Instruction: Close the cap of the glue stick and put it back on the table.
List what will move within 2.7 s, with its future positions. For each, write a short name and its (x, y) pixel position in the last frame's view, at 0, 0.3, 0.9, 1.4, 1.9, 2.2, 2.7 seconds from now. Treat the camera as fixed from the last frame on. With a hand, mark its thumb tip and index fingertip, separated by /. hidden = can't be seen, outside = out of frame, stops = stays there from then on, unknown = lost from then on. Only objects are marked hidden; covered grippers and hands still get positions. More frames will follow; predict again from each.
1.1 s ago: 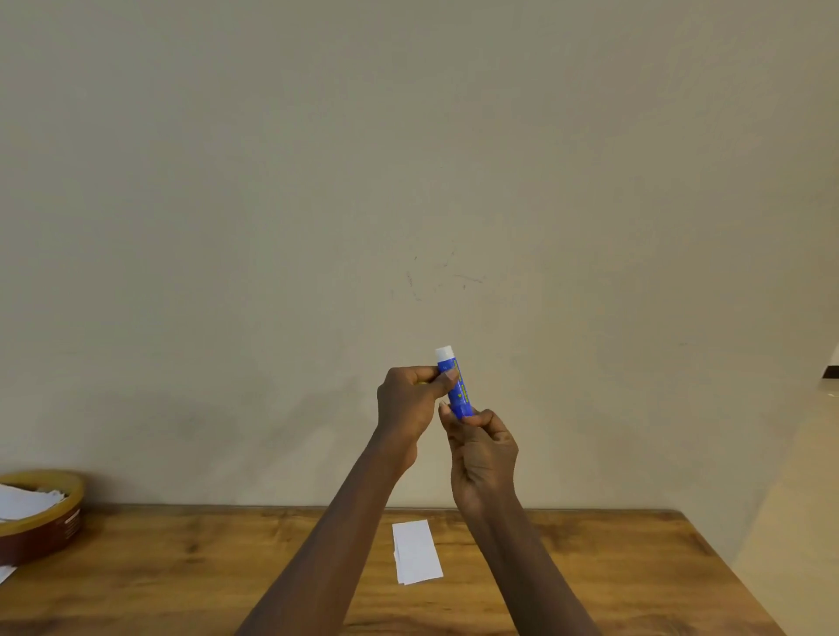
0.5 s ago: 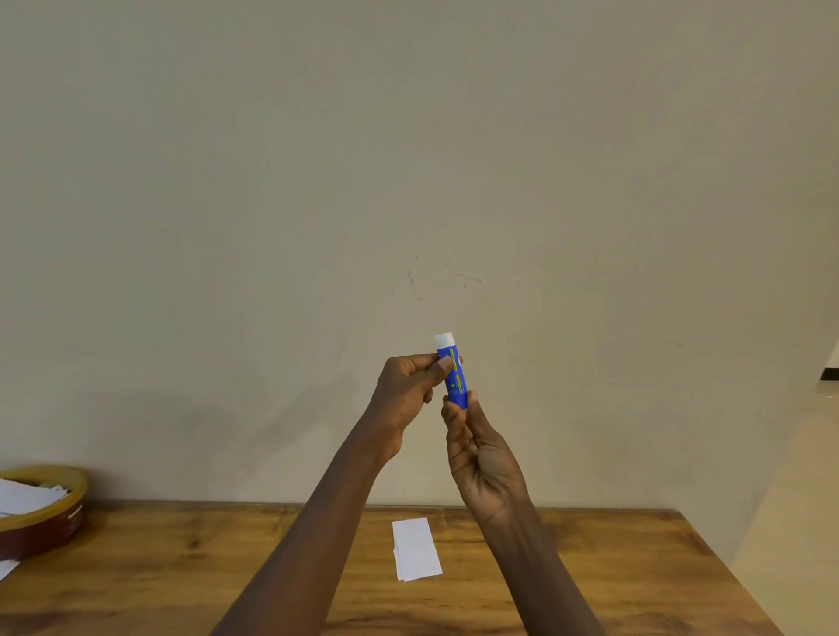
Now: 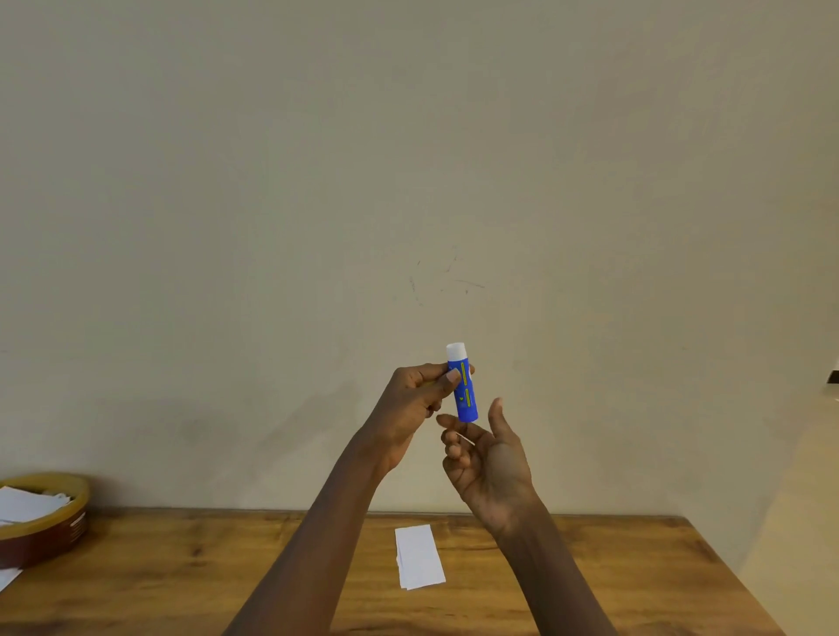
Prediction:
blue glue stick: (463, 383) (463, 379) (461, 391) (451, 391) (450, 398) (478, 430) (540, 571)
yellow glue stick cap: hidden hidden (411, 365) (438, 360) (439, 369) (472, 402) (541, 552)
left hand: (457, 368)/(475, 364) (455, 364)/(470, 364) (413, 346)/(417, 329) (441, 340)/(443, 322) (442, 351)/(444, 327) (495, 400)/(473, 348) (454, 542)/(432, 502)
right hand: (487, 396)/(440, 417) (477, 401)/(454, 400) (470, 422)/(474, 405) (464, 421)/(471, 406) (456, 417)/(460, 414) (466, 443)/(473, 427) (533, 581)/(538, 575)

